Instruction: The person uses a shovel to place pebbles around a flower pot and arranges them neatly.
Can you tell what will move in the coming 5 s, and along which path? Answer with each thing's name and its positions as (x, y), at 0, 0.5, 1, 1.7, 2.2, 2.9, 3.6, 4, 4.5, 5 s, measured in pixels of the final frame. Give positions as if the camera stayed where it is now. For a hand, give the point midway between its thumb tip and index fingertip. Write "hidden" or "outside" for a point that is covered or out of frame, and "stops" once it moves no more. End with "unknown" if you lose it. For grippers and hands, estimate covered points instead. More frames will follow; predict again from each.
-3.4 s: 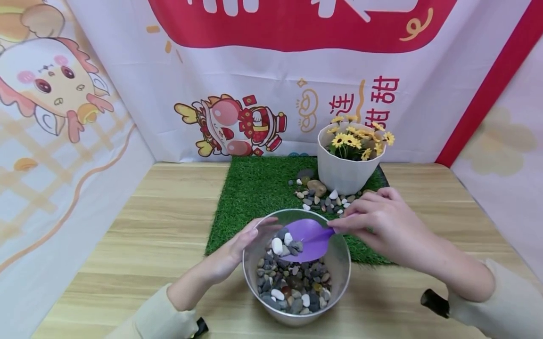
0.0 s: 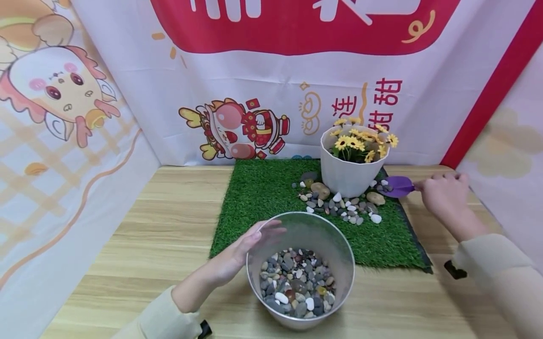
purple garden shovel: (402, 186) (406, 187) (412, 195) (416, 190) (408, 190) (361, 188) (310, 236) (303, 248) (291, 265) (291, 268)
right hand: (413, 185) (418, 187) (426, 192) (438, 190) (438, 191) (393, 182) (329, 218) (320, 236) (310, 250) (308, 252)

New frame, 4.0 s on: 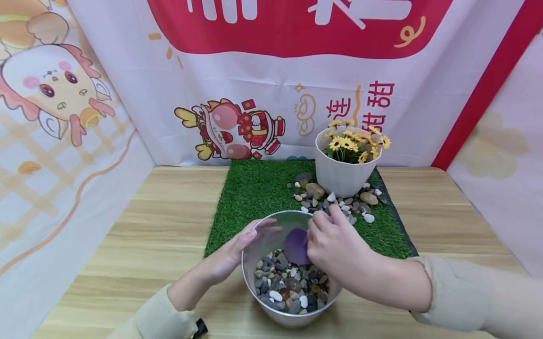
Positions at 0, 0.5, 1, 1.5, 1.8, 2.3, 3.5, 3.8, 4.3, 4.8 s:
purple garden shovel: (298, 246) (286, 263) (286, 266) (288, 268) (291, 269) (295, 269) (320, 217) (328, 205) (334, 187) (325, 191)
right hand: (315, 234) (304, 249) (303, 250) (298, 258) (301, 253) (314, 253) (344, 209) (354, 199) (351, 187) (335, 190)

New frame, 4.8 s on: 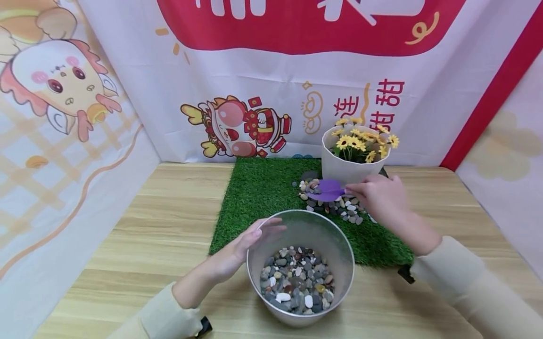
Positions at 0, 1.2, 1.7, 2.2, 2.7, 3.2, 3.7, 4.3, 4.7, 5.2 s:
purple garden shovel: (332, 190) (328, 198) (334, 193) (347, 187) (359, 182) (328, 204) (306, 245) (302, 247) (301, 262) (304, 262)
right hand: (342, 190) (338, 196) (350, 189) (365, 182) (382, 174) (357, 195) (328, 225) (320, 242) (321, 249) (323, 245)

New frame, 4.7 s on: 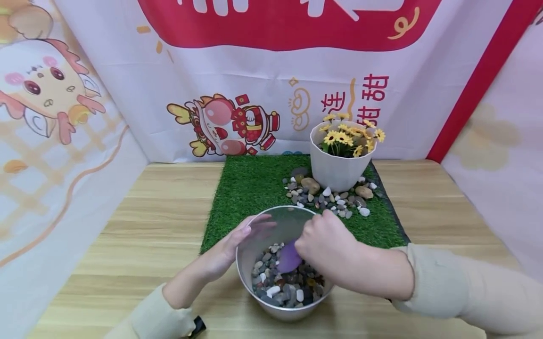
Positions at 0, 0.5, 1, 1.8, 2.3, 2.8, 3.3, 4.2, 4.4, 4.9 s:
purple garden shovel: (290, 257) (293, 257) (290, 252) (284, 255) (287, 248) (294, 236) (295, 230) (297, 243) (303, 249) (312, 276)
right hand: (310, 244) (312, 240) (306, 240) (295, 246) (304, 238) (316, 231) (313, 222) (313, 227) (317, 235) (324, 257)

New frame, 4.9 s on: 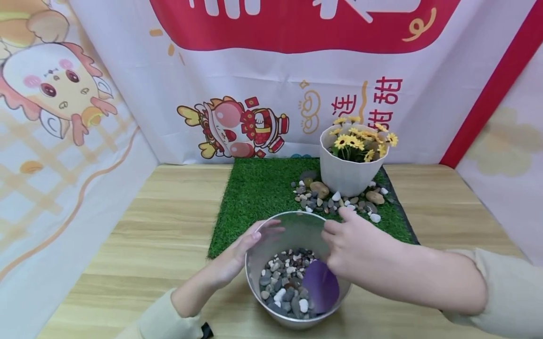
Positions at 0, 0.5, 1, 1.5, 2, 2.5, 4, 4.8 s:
purple garden shovel: (322, 283) (299, 284) (301, 273) (305, 252) (315, 232) (340, 199) (377, 213) (395, 202)
right hand: (335, 264) (311, 267) (314, 255) (330, 239) (339, 222) (371, 194) (395, 212) (416, 201)

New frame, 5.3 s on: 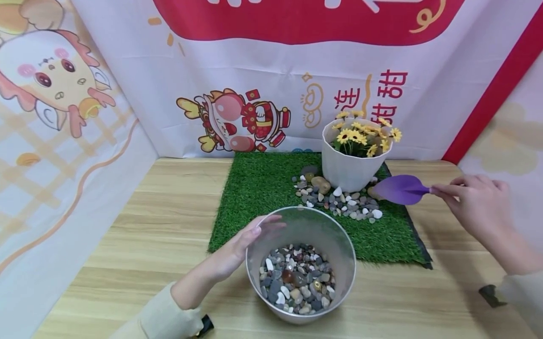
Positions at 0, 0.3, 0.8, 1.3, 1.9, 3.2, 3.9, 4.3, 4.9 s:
purple garden shovel: (405, 189) (405, 187) (383, 182) (327, 202) (312, 241) (299, 261) (294, 256) (293, 257) (298, 242)
right hand: (427, 187) (433, 186) (417, 182) (363, 195) (329, 229) (321, 251) (311, 244) (309, 248) (321, 237)

